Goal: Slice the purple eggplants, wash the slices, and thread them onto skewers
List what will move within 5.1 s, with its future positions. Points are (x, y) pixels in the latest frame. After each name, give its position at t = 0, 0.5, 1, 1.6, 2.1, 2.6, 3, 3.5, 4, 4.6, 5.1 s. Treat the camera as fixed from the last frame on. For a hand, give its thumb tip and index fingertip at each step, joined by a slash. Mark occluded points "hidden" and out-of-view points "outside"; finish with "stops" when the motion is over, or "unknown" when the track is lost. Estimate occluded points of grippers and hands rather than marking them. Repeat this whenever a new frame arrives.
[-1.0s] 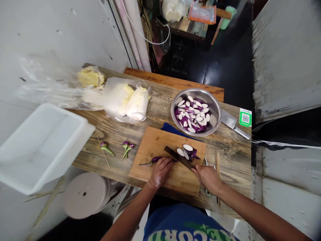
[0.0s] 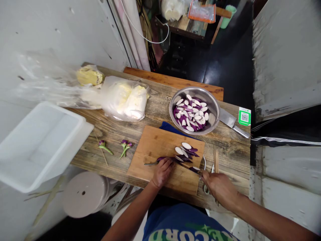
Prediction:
dark cleaver: (190, 168) (188, 168) (182, 161) (185, 161) (185, 168) (172, 159) (180, 161) (183, 168) (178, 164) (180, 161) (184, 167)
left hand: (171, 168)/(176, 164) (170, 168)/(176, 164) (167, 168)/(173, 162) (166, 168)/(172, 162) (167, 169)/(172, 164) (167, 168)/(173, 163) (164, 170)/(170, 163) stops
right hand: (206, 177)/(205, 178) (204, 178)/(203, 178) (194, 170)/(197, 171) (199, 172)/(202, 174) (200, 180)/(200, 180) (186, 169)/(190, 171) (193, 171)/(197, 173) (195, 176)/(198, 179) (189, 172)/(193, 173) (193, 172)/(197, 173) (195, 175)/(198, 177)

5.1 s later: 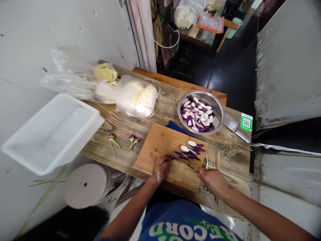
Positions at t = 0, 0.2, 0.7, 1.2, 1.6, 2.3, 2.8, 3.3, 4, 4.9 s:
dark cleaver: (188, 165) (185, 162) (181, 158) (196, 160) (197, 171) (222, 160) (207, 159) (203, 163) (227, 128) (240, 155)
purple eggplant with stem: (168, 158) (167, 157) (162, 159) (137, 136) stops
batch of eggplant slices: (191, 150) (191, 150) (191, 150) (191, 150) (191, 149) (190, 149) (188, 146) (185, 148) (206, 115) hidden
left hand: (168, 165)/(173, 161) (169, 165)/(174, 161) (164, 162)/(165, 158) (140, 141)/(139, 140) (185, 162)/(186, 152) (193, 163)/(188, 150) (199, 158)/(196, 145) (194, 158)/(191, 147) (215, 122)/(214, 107) (206, 125)/(210, 115)
right hand: (198, 173)/(201, 175) (199, 170)/(203, 173) (193, 166)/(195, 168) (211, 169)/(210, 168) (208, 172)/(204, 167) (223, 165)/(223, 171) (207, 163)/(207, 167) (201, 168)/(201, 171) (219, 135)/(219, 143) (239, 169)/(237, 165)

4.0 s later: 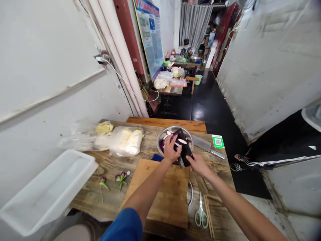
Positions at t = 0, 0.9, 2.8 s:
dark cleaver: (184, 149) (213, 171) (209, 169)
left hand: (180, 146)/(177, 136) (183, 151)/(185, 142) (167, 154)/(167, 151)
right hand: (186, 156)/(188, 162) (220, 187)/(219, 183) (183, 151)/(183, 149)

